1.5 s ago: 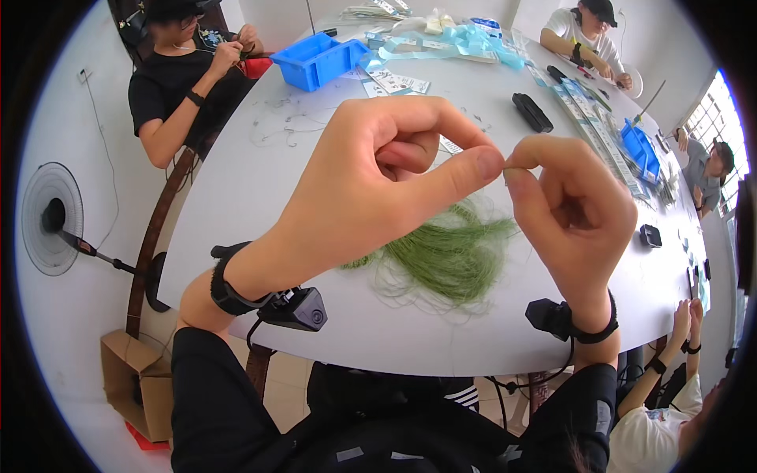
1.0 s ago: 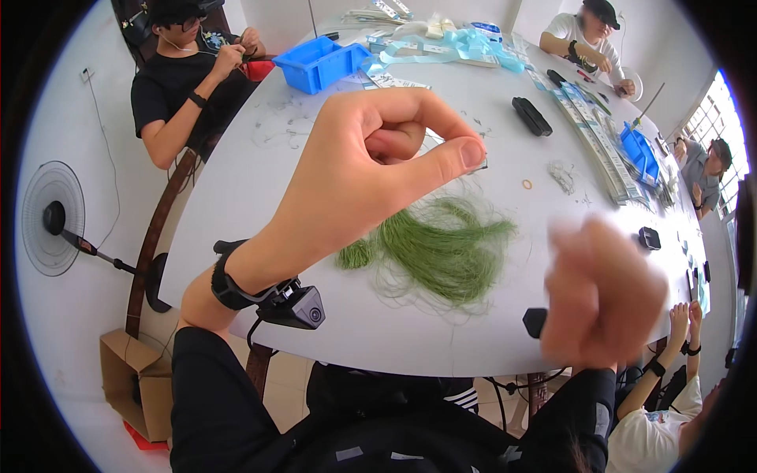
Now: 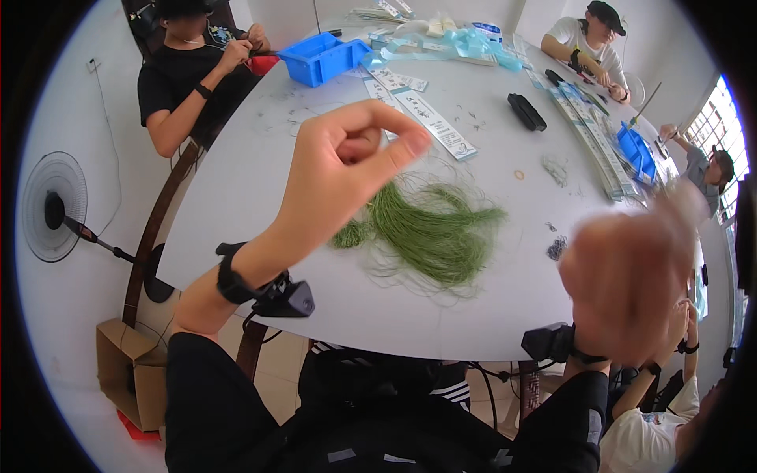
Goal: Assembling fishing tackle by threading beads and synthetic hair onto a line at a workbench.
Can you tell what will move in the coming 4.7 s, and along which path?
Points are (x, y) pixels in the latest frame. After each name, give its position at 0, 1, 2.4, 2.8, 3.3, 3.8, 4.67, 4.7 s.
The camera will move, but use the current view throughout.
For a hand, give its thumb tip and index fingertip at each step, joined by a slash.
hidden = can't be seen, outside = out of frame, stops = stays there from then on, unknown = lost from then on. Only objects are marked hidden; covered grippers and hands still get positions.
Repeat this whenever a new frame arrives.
left hand: (429, 150)/(418, 150) (412, 218)/(410, 216) (396, 214)/(392, 215) (401, 212)/(396, 212) (400, 217)/(396, 217) (395, 202)/(391, 200) (395, 209)/(391, 205) (396, 209)/(391, 205)
right hand: (678, 262)/(622, 214) (470, 162)/(418, 169) (414, 211)/(409, 210) (428, 208)/(429, 209) (425, 215)/(426, 216) (408, 240)/(412, 237) (430, 234)/(438, 232) (430, 235)/(438, 232)

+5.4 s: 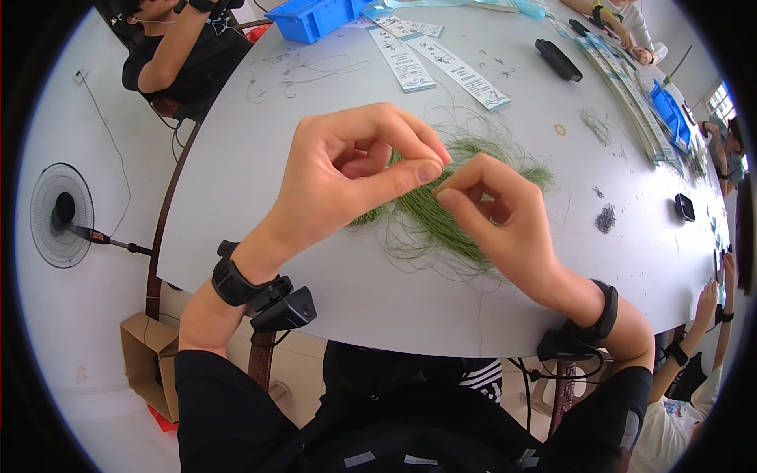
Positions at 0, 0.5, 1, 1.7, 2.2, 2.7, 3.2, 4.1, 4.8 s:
small metal fishing hook: (445, 169) (447, 178) (447, 173) (456, 206) (460, 216) (450, 181) (459, 214) (459, 210) (453, 214)
single strand of green fishing line: (440, 183) (451, 196) (444, 196) (461, 185) (463, 211) (438, 212) (465, 195) (462, 200) (440, 217)
left hand: (426, 171)/(416, 170) (431, 183)/(425, 179) (430, 176)/(421, 174) (433, 208)/(432, 200) (439, 215)/(435, 208) (424, 177)/(436, 175) (440, 212)/(440, 210) (437, 207)/(444, 204) (431, 205)/(433, 194)
right hand: (448, 202)/(457, 198) (464, 213)/(472, 210) (457, 212)/(466, 211) (478, 173)/(484, 176) (450, 188)/(453, 194) (446, 236)/(458, 243) (479, 165)/(477, 175) (484, 181)/(475, 191) (440, 235)/(451, 243)

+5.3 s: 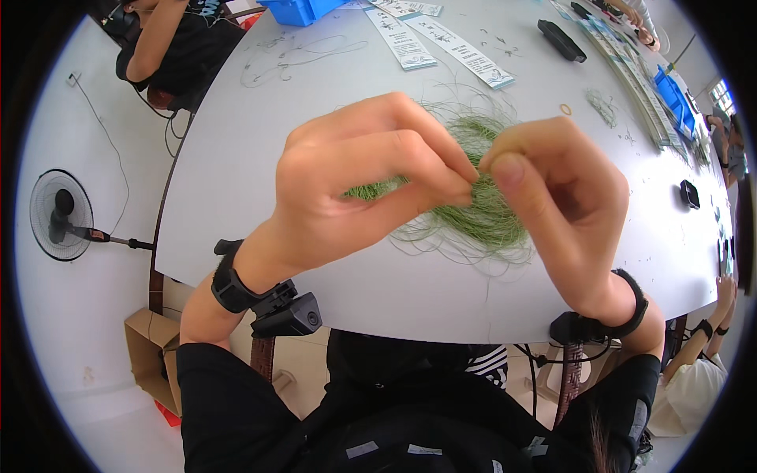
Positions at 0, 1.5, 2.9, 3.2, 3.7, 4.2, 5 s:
small metal fishing hook: (473, 193) (462, 168) (472, 195) (470, 185) (475, 199) (470, 192) (464, 177)
single strand of green fishing line: (478, 180) (469, 193) (461, 205) (461, 198) (461, 208) (453, 206) (456, 205)
left hand: (449, 193)/(455, 187) (432, 167)/(424, 157) (460, 203)/(443, 192) (447, 190)/(435, 184) (453, 205)/(443, 194) (456, 203)/(440, 192) (442, 185)/(426, 172)
right hand: (503, 170)/(496, 166) (484, 227)/(483, 224) (450, 205)/(437, 215) (460, 200)/(456, 219) (436, 224)/(451, 242) (441, 234)/(438, 218) (463, 241)/(467, 229)

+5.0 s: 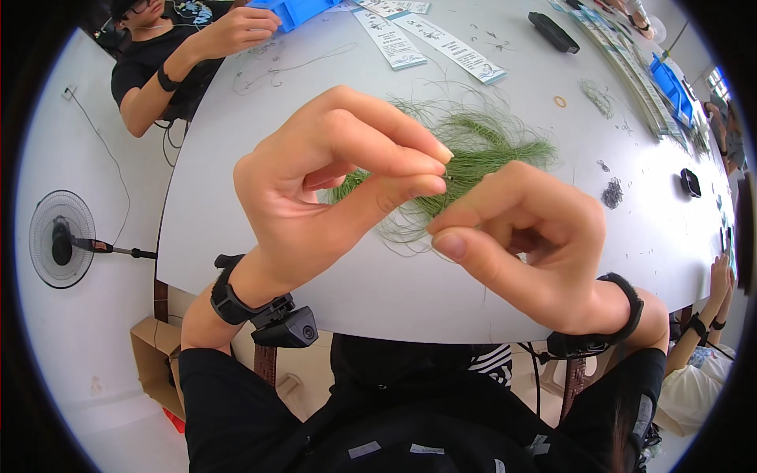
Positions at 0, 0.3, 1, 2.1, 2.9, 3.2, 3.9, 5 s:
small metal fishing hook: (448, 177) (450, 183) (443, 175) (456, 183) (440, 161) (437, 159) (460, 199) (462, 196)
single strand of green fishing line: (441, 206) (436, 206) (434, 193) (457, 181) (455, 154) (453, 164) (460, 195) (457, 217)
left hand: (426, 186)/(409, 174) (433, 188)/(415, 180) (424, 179)/(411, 173) (429, 192)/(414, 180) (414, 169)/(397, 160) (410, 169)/(397, 156) (433, 204)/(417, 195) (426, 190)/(432, 190)
right hand: (451, 242)/(455, 230) (435, 236)/(446, 230) (438, 214)/(446, 221) (441, 189)/(441, 201) (489, 146)/(472, 150) (489, 168)/(476, 165) (449, 193)/(437, 208) (493, 228)/(478, 224)

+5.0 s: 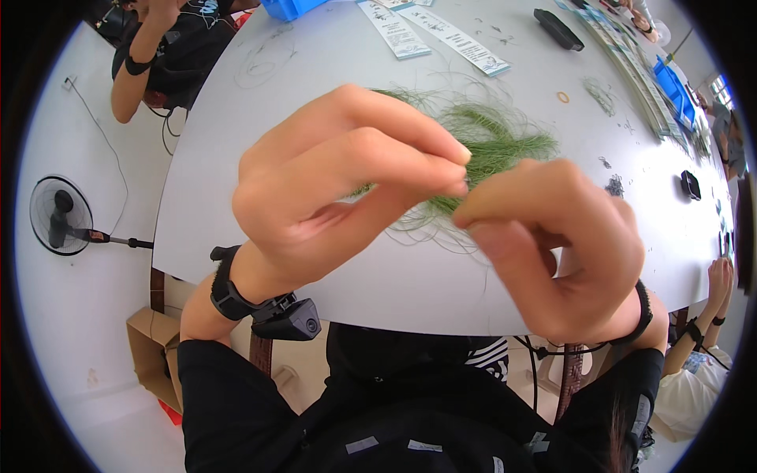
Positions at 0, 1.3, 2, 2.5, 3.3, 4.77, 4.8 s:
small metal fishing hook: (466, 180) (459, 173) (474, 197) (457, 169) (461, 174) (458, 153) (458, 153)
single strand of green fishing line: (461, 201) (457, 203) (478, 185) (444, 197) (465, 177) (458, 180) (459, 180)
left hand: (429, 174)/(436, 172) (429, 175)/(426, 167) (450, 206)/(441, 195) (434, 172)/(426, 162) (434, 175)/(426, 168) (426, 167)/(417, 153) (426, 167)/(417, 154)
right hand: (497, 213)/(483, 208) (463, 237)/(476, 245) (478, 156)/(483, 177) (440, 228)/(452, 240) (486, 182)/(489, 180) (473, 225)/(469, 213) (474, 224)/(468, 212)

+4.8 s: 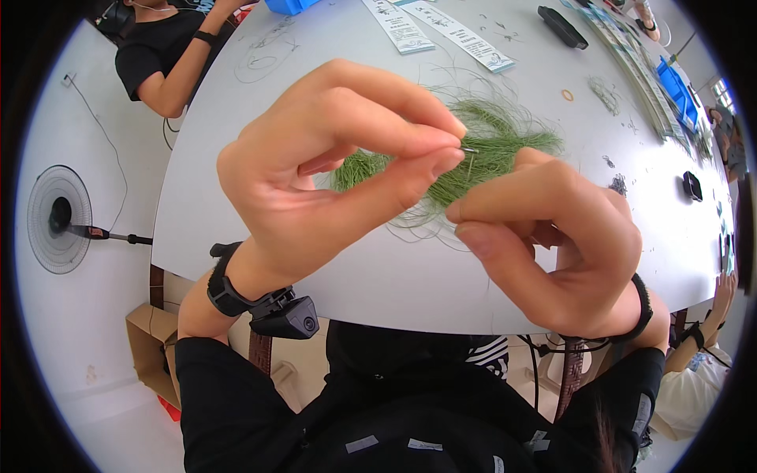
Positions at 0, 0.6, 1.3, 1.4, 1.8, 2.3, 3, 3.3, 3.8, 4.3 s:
small metal fishing hook: (468, 150) (483, 193) (476, 175) (483, 183) (484, 186) (451, 158) (371, 54) (372, 51) (408, 78) (448, 124)
single strand of green fishing line: (468, 177) (487, 165) (467, 194) (492, 177) (480, 173) (448, 170) (410, 102) (435, 62) (465, 64) (494, 85)
left hand: (435, 164)/(427, 150) (446, 197)/(453, 193) (441, 174)/(445, 171) (446, 185)/(451, 182) (439, 193)/(429, 184) (448, 127)/(428, 144) (354, 47)/(373, 57) (353, 47)/(368, 56) (393, 69)/(393, 88) (443, 120)/(434, 132)
right hand: (482, 222)/(478, 210) (508, 139)/(506, 144) (484, 227)/(486, 229) (535, 165)/(520, 172) (488, 148)/(488, 168) (453, 166)/(459, 181) (464, 137)/(452, 127) (500, 80)/(488, 110) (525, 58)/(514, 74) (535, 57)/(527, 72)

